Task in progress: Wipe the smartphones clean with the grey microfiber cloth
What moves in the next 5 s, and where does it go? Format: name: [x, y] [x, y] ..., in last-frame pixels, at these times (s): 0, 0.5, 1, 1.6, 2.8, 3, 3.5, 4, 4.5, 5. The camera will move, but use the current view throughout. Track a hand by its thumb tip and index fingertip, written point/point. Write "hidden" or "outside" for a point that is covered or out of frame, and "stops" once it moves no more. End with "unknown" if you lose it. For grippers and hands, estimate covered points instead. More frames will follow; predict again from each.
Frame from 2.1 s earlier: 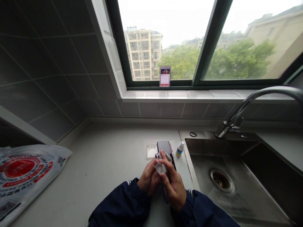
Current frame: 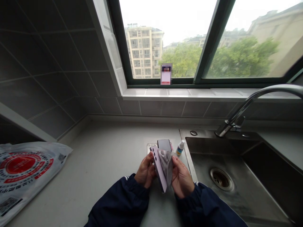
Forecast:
pale lilac smartphone: [160, 169] [149, 161] [148, 154] [150, 149] stops
large black smartphone: [164, 147] [164, 147] [164, 147] [164, 147] [164, 147] [164, 147] [164, 147] [164, 147] [164, 147] [169, 155]
grey microfiber cloth: [166, 165] [167, 173] [167, 185] [165, 188] [178, 196] [179, 191] [176, 191] stops
small white spray bottle: [180, 149] [180, 149] [180, 149] [180, 149] [180, 149] [180, 149] [180, 149] [187, 149] [180, 161] [181, 160]
left hand: [152, 152]/[162, 153] [143, 145]/[148, 149] [141, 143]/[145, 143] [144, 136]/[147, 137] [159, 164]/[162, 163] [164, 166]/[167, 166] [162, 164]/[165, 166] [161, 164]/[164, 163] stops
right hand: [172, 156]/[167, 153] [173, 156]/[165, 154] [169, 160]/[167, 160] [165, 165]/[163, 167] [173, 165]/[170, 164] [174, 162]/[174, 161] [181, 154]/[189, 143] [182, 150]/[182, 146] [172, 162]/[176, 163] [171, 162]/[177, 162]

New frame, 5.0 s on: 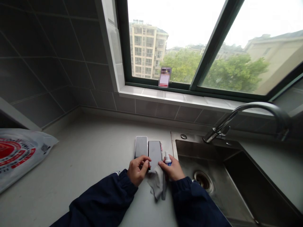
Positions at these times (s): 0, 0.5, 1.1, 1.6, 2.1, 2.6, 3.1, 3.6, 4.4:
large black smartphone: [155, 154] [157, 152] [148, 156] [150, 158] [149, 158] [151, 159] [152, 160] [153, 161] [149, 159]
small white spray bottle: [168, 161] [171, 160] [163, 164] [181, 159] [167, 167] [168, 172] [162, 172] [168, 169] [170, 157]
left hand: [149, 162]/[152, 162] [147, 157]/[144, 149] [142, 152]/[158, 158] [142, 152]/[155, 153] [142, 152]/[158, 157] [144, 154]/[156, 154] [144, 155]/[156, 152] [144, 157]/[158, 155] [142, 154]/[156, 155]
right hand: [159, 162]/[164, 163] [161, 161]/[167, 161] [154, 166]/[157, 162] [182, 154]/[178, 148] [170, 156]/[162, 151] [170, 156]/[163, 173] [161, 160]/[161, 178] [170, 157]/[165, 172] [166, 155]/[166, 153]

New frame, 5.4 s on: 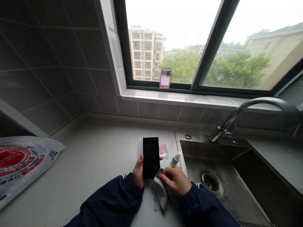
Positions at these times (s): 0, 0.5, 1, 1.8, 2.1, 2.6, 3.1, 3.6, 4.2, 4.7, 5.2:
large black smartphone: [151, 158] [151, 158] [151, 158] [157, 166] [158, 166] [156, 164] [150, 158] [156, 166] [157, 167] [158, 167] [156, 164]
grey microfiber cloth: [161, 190] [161, 180] [168, 169] [173, 170] [172, 170] [171, 169] [169, 169] [170, 169] [172, 169] [172, 170] [171, 173]
left hand: [143, 154]/[157, 153] [142, 153]/[157, 152] [142, 154]/[156, 151] [151, 164]/[167, 164] [153, 166]/[167, 169] [152, 165]/[165, 166] [145, 158]/[161, 155] [151, 167]/[166, 164] [153, 169]/[166, 170] [153, 171]/[167, 167] [152, 169]/[165, 162]
right hand: [160, 175]/[167, 182] [166, 167]/[169, 177] [177, 162]/[174, 164] [181, 159]/[178, 162] [179, 159]/[175, 161] [179, 158]/[176, 163] [175, 161]/[175, 156] [173, 162]/[172, 163] [174, 162]/[172, 165] [175, 162]/[173, 168] [177, 161]/[175, 164]

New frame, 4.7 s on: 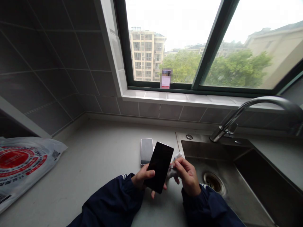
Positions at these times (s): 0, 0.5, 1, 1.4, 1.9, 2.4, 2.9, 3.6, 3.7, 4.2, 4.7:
large black smartphone: [159, 167] [157, 164] [159, 169] [156, 163] [150, 158] [157, 165] [156, 161] [158, 163] [157, 167] [157, 168] [157, 163]
grey microfiber cloth: [174, 170] [172, 173] [174, 175] [174, 172] [172, 166] [178, 178] [153, 164] [156, 159] [157, 155] [161, 156] [158, 162]
left hand: [155, 171]/[168, 168] [153, 170]/[166, 162] [154, 172]/[169, 170] [151, 165]/[163, 166] [145, 158]/[160, 158] [146, 153]/[166, 160] [143, 154]/[152, 163] [141, 155]/[156, 151] [142, 155]/[158, 152] [143, 156]/[157, 152] [142, 157]/[157, 155]
right hand: [177, 162]/[175, 169] [178, 161]/[176, 164] [184, 159]/[180, 162] [178, 161]/[178, 159] [177, 162]/[178, 162] [184, 154]/[185, 157] [147, 170]/[143, 167] [146, 183]/[145, 157] [147, 173]/[148, 151] [150, 167]/[153, 148] [146, 181]/[146, 160]

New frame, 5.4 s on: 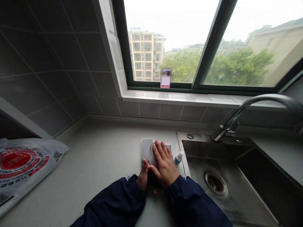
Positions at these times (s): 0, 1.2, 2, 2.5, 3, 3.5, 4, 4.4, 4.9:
large black smartphone: [158, 168] [153, 159] [152, 155] [150, 154] [155, 158] [156, 160] [155, 159] [158, 166] [160, 168]
grey microfiber cloth: [160, 155] [156, 167] [159, 166] [156, 166] [157, 166] [156, 164] [154, 162] [159, 160] [161, 158]
left hand: [149, 159]/[162, 158] [139, 154]/[156, 155] [136, 150]/[157, 148] [134, 149]/[155, 147] [144, 153]/[159, 152] [143, 153]/[160, 152] [142, 153]/[160, 152] [145, 157]/[162, 154] [148, 159]/[163, 155]
right hand: [151, 163]/[154, 145] [144, 200]/[143, 170] [145, 193]/[145, 168] [147, 193]/[144, 171] [146, 192]/[146, 167] [149, 188]/[147, 166] [151, 181]/[150, 164] [152, 179]/[154, 158] [156, 172]/[160, 152]

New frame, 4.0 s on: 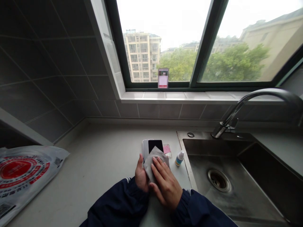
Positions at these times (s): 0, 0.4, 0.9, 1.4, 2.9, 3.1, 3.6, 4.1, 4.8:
large black smartphone: [156, 160] [160, 166] [162, 169] hidden [163, 170] [164, 172] [164, 172] [158, 164] [152, 159]
grey microfiber cloth: [156, 163] [160, 161] [162, 159] [160, 158] [160, 157] [165, 158] [164, 158] [157, 160] [151, 167]
left hand: [143, 154]/[161, 153] [147, 159]/[163, 155] [149, 161]/[164, 155] unknown
right hand: [154, 183]/[151, 165] [154, 180]/[155, 159] [157, 173]/[161, 153] [155, 178]/[154, 158] [158, 170]/[161, 151] [160, 168]/[165, 149] [160, 169]/[163, 149] [151, 186]/[147, 165] [150, 192]/[146, 171]

